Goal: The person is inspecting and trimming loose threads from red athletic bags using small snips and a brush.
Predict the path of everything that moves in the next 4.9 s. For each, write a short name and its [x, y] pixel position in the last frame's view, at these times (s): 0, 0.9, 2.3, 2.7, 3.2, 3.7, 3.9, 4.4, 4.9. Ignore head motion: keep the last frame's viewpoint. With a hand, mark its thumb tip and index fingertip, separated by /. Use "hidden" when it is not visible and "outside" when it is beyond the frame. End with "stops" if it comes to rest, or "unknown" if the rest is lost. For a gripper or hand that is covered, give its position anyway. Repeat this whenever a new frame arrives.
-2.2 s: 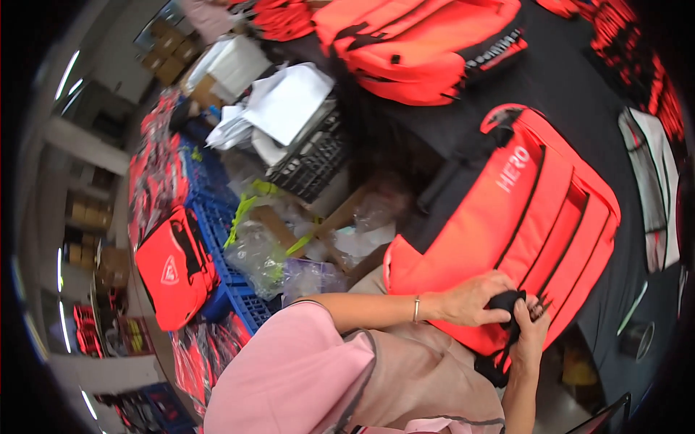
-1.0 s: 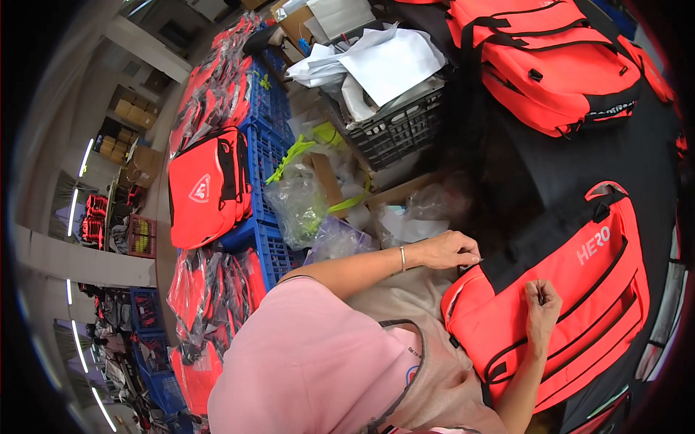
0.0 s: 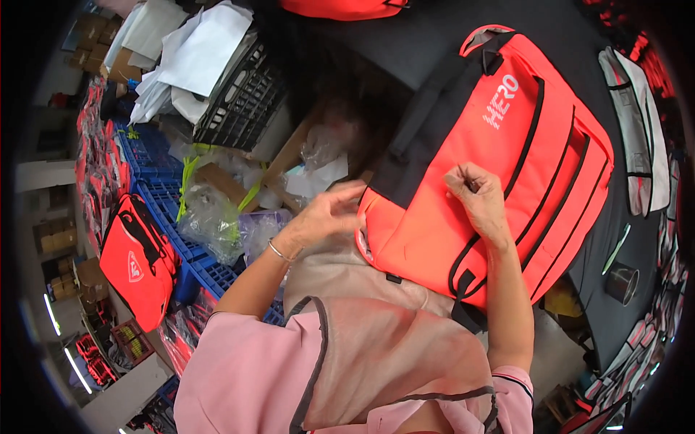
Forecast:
red HERO backpack: [500, 174] [504, 169] [493, 158] [492, 178] [481, 181] [491, 172] [490, 173] [492, 175] [497, 168]
thread snips with orange cord: [468, 183] [459, 186] [485, 99] [491, 105] [430, 104] [412, 104] [409, 106] [446, 113] [445, 155]
left hand: [365, 218]/[369, 179] [427, 114]/[414, 91] [416, 97]/[425, 105] [421, 126]/[417, 118] [420, 152]/[399, 141] [412, 163]/[410, 146] [406, 168]/[407, 145] [413, 200]/[407, 171] [406, 191]/[402, 158]
right hand: [446, 174]/[448, 184] [437, 179]/[440, 185] [467, 96]/[482, 93] [478, 101]/[482, 99] [429, 107]/[427, 89] [417, 118]/[419, 98] [414, 120]/[418, 99] [433, 119]/[438, 113] [439, 166]/[461, 150]

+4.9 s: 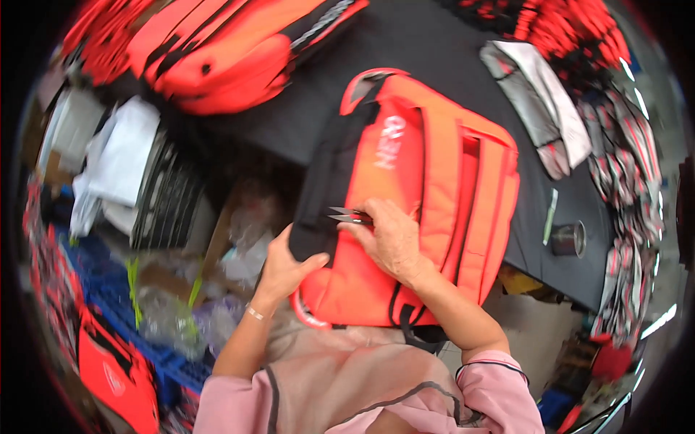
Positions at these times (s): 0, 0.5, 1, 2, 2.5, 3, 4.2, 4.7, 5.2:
red HERO backpack: [404, 206] [406, 206] [409, 205] [416, 212] [412, 206] [397, 196] [372, 199] [359, 197] [354, 199]
thread snips with orange cord: [351, 216] [519, 180] [526, 180] stops
green and white toothbrush: [551, 216] [551, 216] [548, 212] [582, 260] [584, 262] [579, 264] [482, 241] [473, 237] [467, 202]
left hand: [328, 257]/[316, 227] [284, 240]/[285, 213] [279, 235]/[281, 212] [297, 283]/[272, 239] [275, 252]/[270, 221] [231, 165]/[239, 152] [420, 227]/[439, 216] [427, 227]/[441, 217] [427, 229]/[444, 219]
right hand: [349, 227]/[364, 206] [519, 183]/[524, 178] [541, 223]/[543, 222] [582, 268]/[579, 270] [576, 272]/[576, 271] [573, 276]/[574, 274] [489, 271]/[495, 251] [482, 275]/[485, 248] [479, 238]/[479, 219]

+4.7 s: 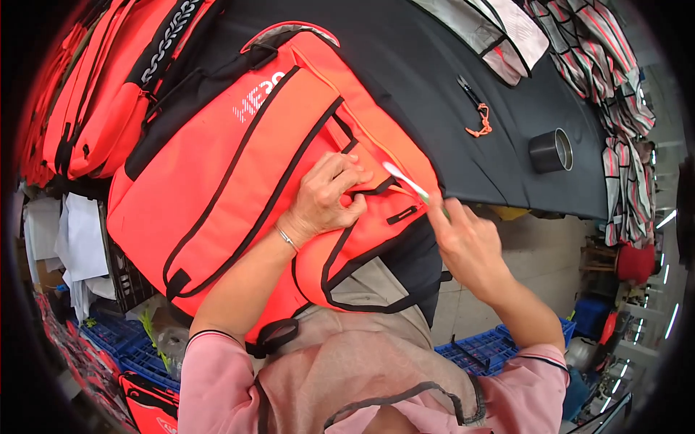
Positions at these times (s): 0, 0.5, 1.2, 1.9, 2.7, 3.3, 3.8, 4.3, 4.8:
red HERO backpack: [274, 184] [271, 188] [274, 189] [276, 192] [264, 187] [255, 195] [270, 197] [273, 195] [295, 143]
green and white toothbrush: [413, 186] [388, 149] [380, 148] [349, 123] [336, 114] [347, 119] [424, 144] [454, 201] [573, 80]
left hand: [355, 190]/[365, 175] [358, 192]/[369, 175] [370, 186]/[372, 163] [294, 162]/[309, 134] [299, 163]/[315, 134] [302, 161]/[316, 134] [300, 161]/[310, 133] [229, 99]/[207, 91] [178, 66]/[178, 64]
right hand: [442, 225]/[435, 194] [423, 183]/[416, 162] [415, 176]/[409, 159] [389, 152]/[382, 136] [375, 138]/[360, 117] [381, 137]/[366, 117] [449, 172]/[444, 154] [434, 227]/[435, 215] [520, 58]/[518, 42]

